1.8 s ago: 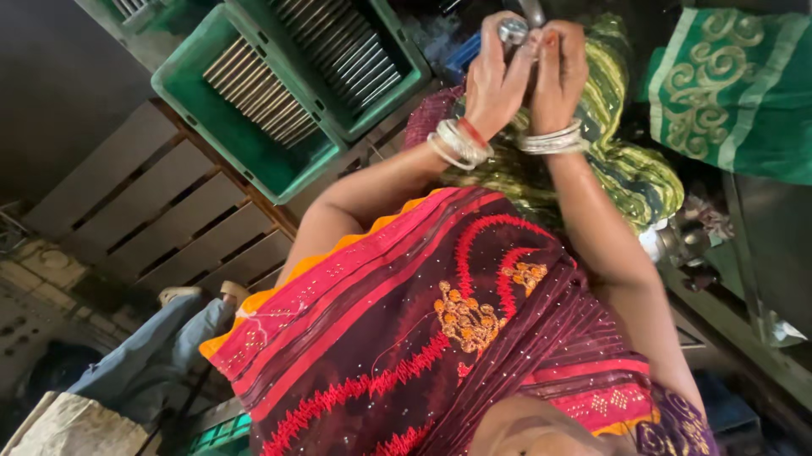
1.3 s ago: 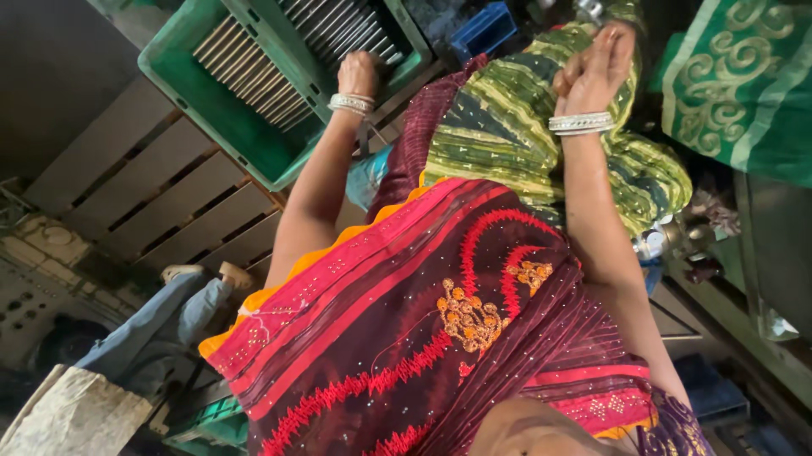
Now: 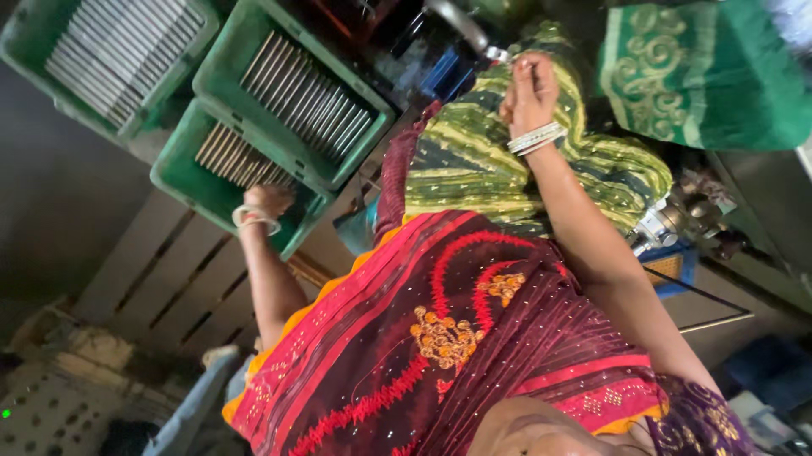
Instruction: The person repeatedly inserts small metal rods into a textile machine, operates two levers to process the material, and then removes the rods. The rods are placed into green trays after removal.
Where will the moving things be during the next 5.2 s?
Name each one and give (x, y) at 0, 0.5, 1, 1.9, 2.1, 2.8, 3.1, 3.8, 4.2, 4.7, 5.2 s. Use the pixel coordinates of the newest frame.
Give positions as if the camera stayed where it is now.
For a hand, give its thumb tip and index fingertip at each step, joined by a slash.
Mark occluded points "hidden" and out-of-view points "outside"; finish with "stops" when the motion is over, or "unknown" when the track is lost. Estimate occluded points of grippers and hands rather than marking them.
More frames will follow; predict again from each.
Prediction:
steel rod: (269, 194) (504, 80) (576, 178) (648, 259) (659, 175) outside outside outside outside outside outside
metal clamp ring with pin: (499, 54) (560, 62) (616, 135) (616, 228) (646, 167) outside outside outside outside outside outside
left hand: (289, 200)/(301, 196) (507, 95)/(517, 68) (614, 159)/(626, 127) (684, 266)/(653, 258) (711, 175)/(665, 179) outside outside outside outside outside outside
right hand: (522, 65)/(521, 67) (579, 86)/(565, 98) (651, 162)/(645, 156) (648, 211)/(618, 242) (774, 232)/(763, 238) outside outside outside outside outside outside

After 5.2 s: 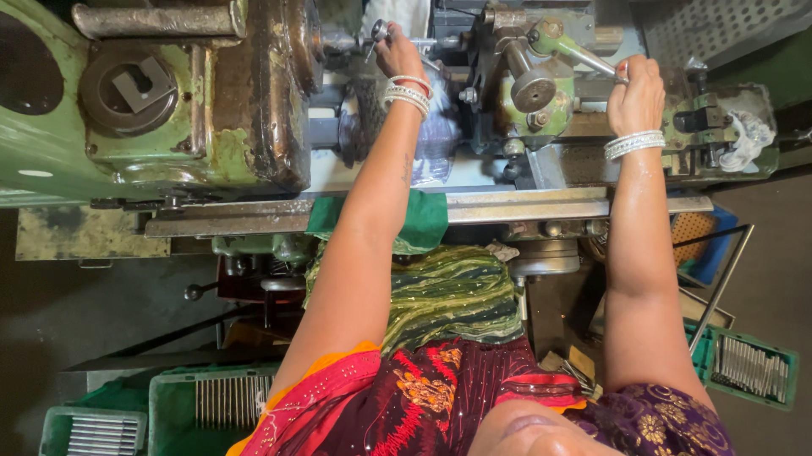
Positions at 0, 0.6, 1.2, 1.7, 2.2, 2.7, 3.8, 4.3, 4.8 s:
steel rod: (409, 51) (394, 36) (394, 45) (395, 40) (398, 37) (400, 37) hidden hidden hidden
steel rod: (411, 42) (401, 46) (399, 64) (399, 60) (397, 58) (406, 56) (137, 357) (122, 433) (121, 418)
metal clamp ring with pin: (381, 30) (359, 25) (361, 36) (356, 37) (358, 34) (362, 35) hidden hidden hidden
metal clamp ring with pin: (362, 44) hidden hidden hidden hidden hidden (136, 343) (121, 422) (111, 413)
metal lever with black knob: (587, 58) (580, 69) (594, 57) (593, 58) (583, 73) (604, 77) stops
left hand: (385, 14)/(397, 23) (367, 0)/(377, 5) (360, 8)/(376, 16) (353, 4)/(371, 8) (350, 4)/(373, 7) (418, 20)/(413, 32) (160, 331)/(137, 336) (141, 411)/(123, 420) (136, 392)/(118, 405)
right hand: (630, 85)/(624, 67) (610, 86)/(610, 82) (624, 62)/(623, 51) (624, 62)/(619, 51) (606, 93)/(604, 82) (770, 152)/(792, 120) (677, 267)/(706, 257) (766, 270)/outside unknown

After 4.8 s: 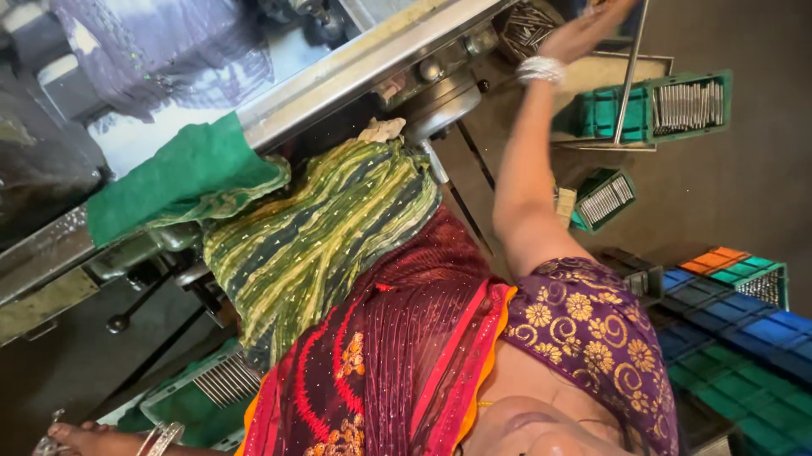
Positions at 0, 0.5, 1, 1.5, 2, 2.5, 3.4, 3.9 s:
steel rod: (51, 447) (100, 415) (161, 383) (153, 381) (153, 351) (204, 404) (237, 389) (237, 389)
metal clamp ring with pin: (49, 445) (99, 410) (162, 373) (160, 364) (156, 336) (163, 287) (176, 276) (176, 307)
silver handwheel with handle: (443, 108) (440, 118) (415, 133) stops
left hand: (54, 420)/(40, 439) (104, 391)/(97, 402) (168, 358)/(147, 370) (164, 357)/(141, 368) (164, 348)/(145, 350) (206, 396)/(199, 394) (282, 433)/(287, 427) (288, 425)/(294, 421)

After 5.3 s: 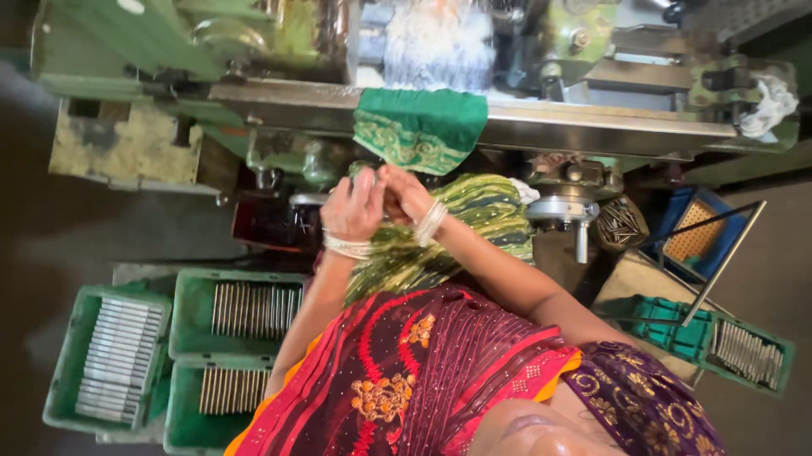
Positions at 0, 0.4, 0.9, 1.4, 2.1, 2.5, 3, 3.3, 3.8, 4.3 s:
steel rod: (362, 185) (381, 216) (326, 176) (354, 145) outside outside outside stops
metal clamp ring with pin: (369, 175) (380, 217) (326, 176) (354, 145) outside outside outside stops
metal lever with black knob: (657, 4) (657, 4) (657, 4) (657, 4) (657, 4) outside stops
left hand: (377, 182)/(366, 172) (394, 200)/(378, 209) (346, 158)/(328, 176) (368, 126)/(351, 142) outside outside outside outside outside outside
right hand: (387, 172)/(388, 185) (391, 202)/(404, 229) (468, 156)/(470, 161) (597, 83)/(589, 92) outside outside outside outside outside outside

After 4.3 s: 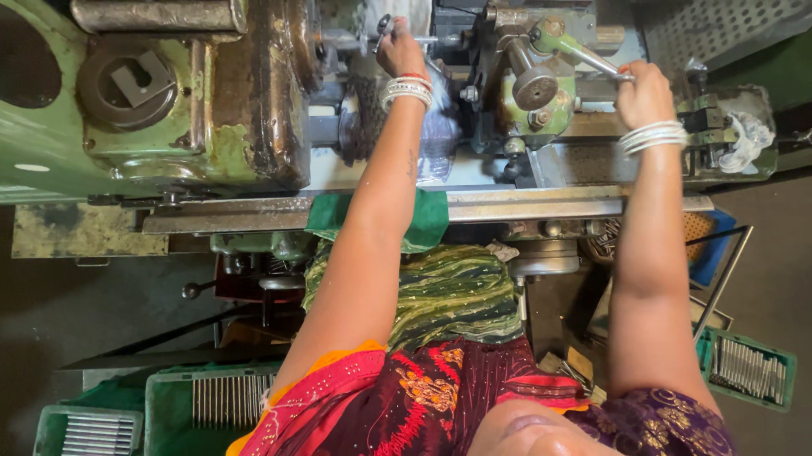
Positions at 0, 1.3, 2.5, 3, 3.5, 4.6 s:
steel rod: (406, 39) (402, 54) (302, 195) (224, 403) (246, 395) (253, 438)
metal clamp ring with pin: (363, 42) (368, 47) (302, 180) (227, 389) (249, 385) hidden
metal clamp ring with pin: (386, 25) (364, 36) hidden hidden hidden hidden
metal lever with black knob: (594, 60) (592, 56) (587, 106) stops
silver handwheel with handle: (544, 260) (544, 260) (554, 282) (519, 317) stops
left hand: (393, 5)/(403, 21) (360, 2)/(366, 0) (320, 204)/(301, 183) (233, 393)/(213, 398) (242, 402)/(221, 401) (218, 448)/(218, 449)
right hand: (629, 74)/(621, 69) (617, 91)/(621, 76) (545, 247)/(548, 236) (258, 362)/(262, 357) (250, 379)/(261, 390) (295, 312)/(302, 313)

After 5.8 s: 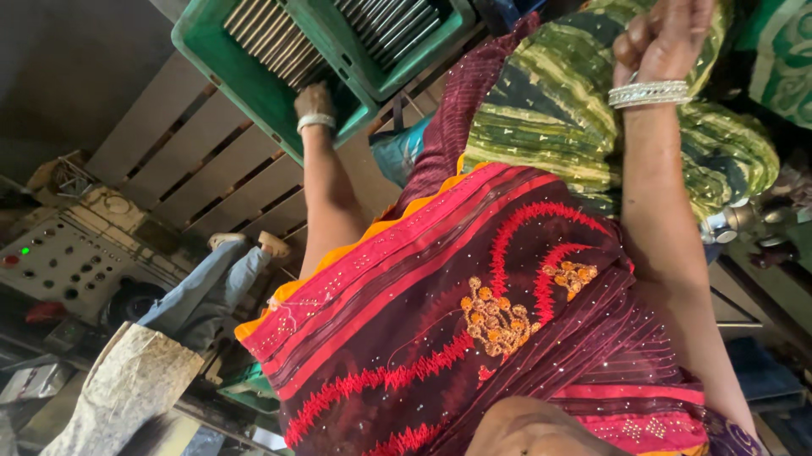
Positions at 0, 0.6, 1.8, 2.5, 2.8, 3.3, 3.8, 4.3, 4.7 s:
steel rod: (311, 89) outside (658, 50) (662, 4) (742, 34) outside outside outside outside
metal clamp ring with pin: hidden outside (646, 29) (662, 4) (742, 34) outside outside outside outside
left hand: (331, 89)/(326, 93) outside (688, 54)/(663, 41) outside (793, 26)/(751, 25) outside outside outside outside
right hand: outside/(680, 6) outside (655, 36)/(613, 68) outside/(810, 157) outside outside outside outside outside

